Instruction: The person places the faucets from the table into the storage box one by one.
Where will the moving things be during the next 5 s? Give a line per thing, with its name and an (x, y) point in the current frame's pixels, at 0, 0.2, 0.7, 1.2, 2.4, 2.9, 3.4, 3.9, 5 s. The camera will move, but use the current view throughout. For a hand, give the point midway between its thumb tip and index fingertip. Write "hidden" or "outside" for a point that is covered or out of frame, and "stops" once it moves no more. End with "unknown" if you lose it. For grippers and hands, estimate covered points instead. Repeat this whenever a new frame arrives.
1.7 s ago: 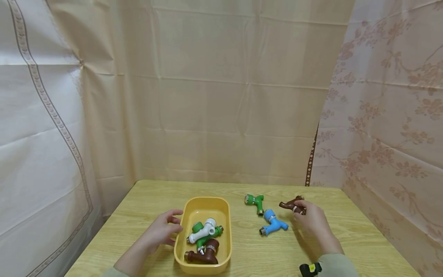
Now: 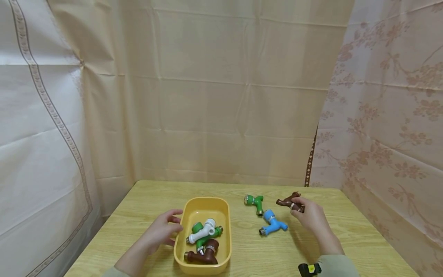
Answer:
brown faucet: (290, 202) (289, 202) (284, 202) (279, 202) (261, 200) (251, 200) (241, 200) (230, 203) (211, 212)
right hand: (292, 206) (292, 205) (287, 205) (281, 205) (263, 204) (254, 203) (243, 204) (233, 207) (215, 217)

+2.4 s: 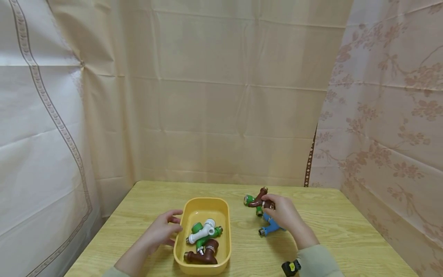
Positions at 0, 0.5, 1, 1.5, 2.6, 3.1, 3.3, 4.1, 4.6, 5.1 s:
brown faucet: (260, 200) (251, 200) (241, 201) (230, 203) (211, 213) (203, 220) (200, 224) (192, 236) (193, 239) (189, 244)
right hand: (263, 204) (253, 204) (243, 204) (233, 207) (214, 217) (207, 225) (204, 228) (197, 238) (195, 239) (198, 234)

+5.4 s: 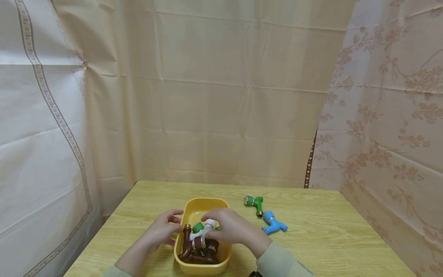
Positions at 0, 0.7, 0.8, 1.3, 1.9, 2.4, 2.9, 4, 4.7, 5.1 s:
right hand: (204, 228) (218, 210) (221, 206) (235, 195) (248, 191) (258, 190) (264, 191) (269, 204) (269, 209) (267, 211)

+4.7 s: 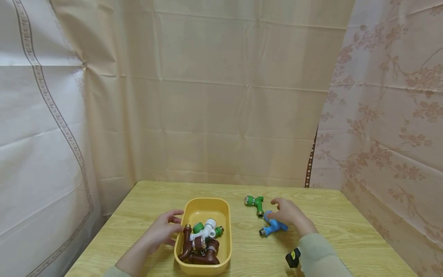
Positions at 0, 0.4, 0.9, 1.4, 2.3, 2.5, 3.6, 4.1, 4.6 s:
blue faucet: (273, 225) (273, 225) (273, 225) (272, 224) (272, 224) (272, 224) (271, 218) (270, 214) (270, 213)

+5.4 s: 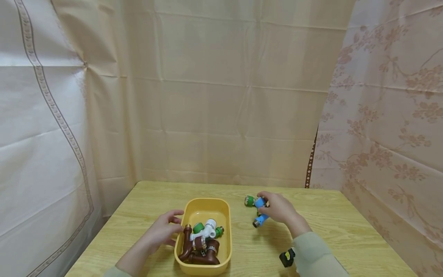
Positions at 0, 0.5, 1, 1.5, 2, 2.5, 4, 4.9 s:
blue faucet: (263, 212) (257, 212) (250, 211) (244, 212) (236, 214) (228, 218) (219, 228) (223, 243)
right hand: (258, 203) (250, 201) (244, 201) (237, 201) (230, 203) (220, 209) (211, 219) (213, 220)

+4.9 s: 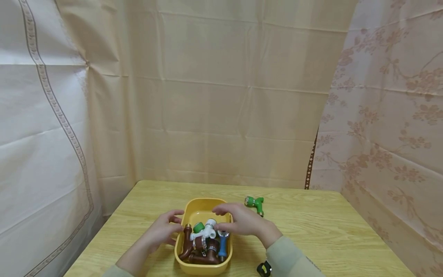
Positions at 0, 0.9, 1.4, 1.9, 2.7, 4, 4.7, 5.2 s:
right hand: (213, 220) (221, 207) (229, 198) (238, 194) (251, 190) (256, 202) (257, 210) (258, 211)

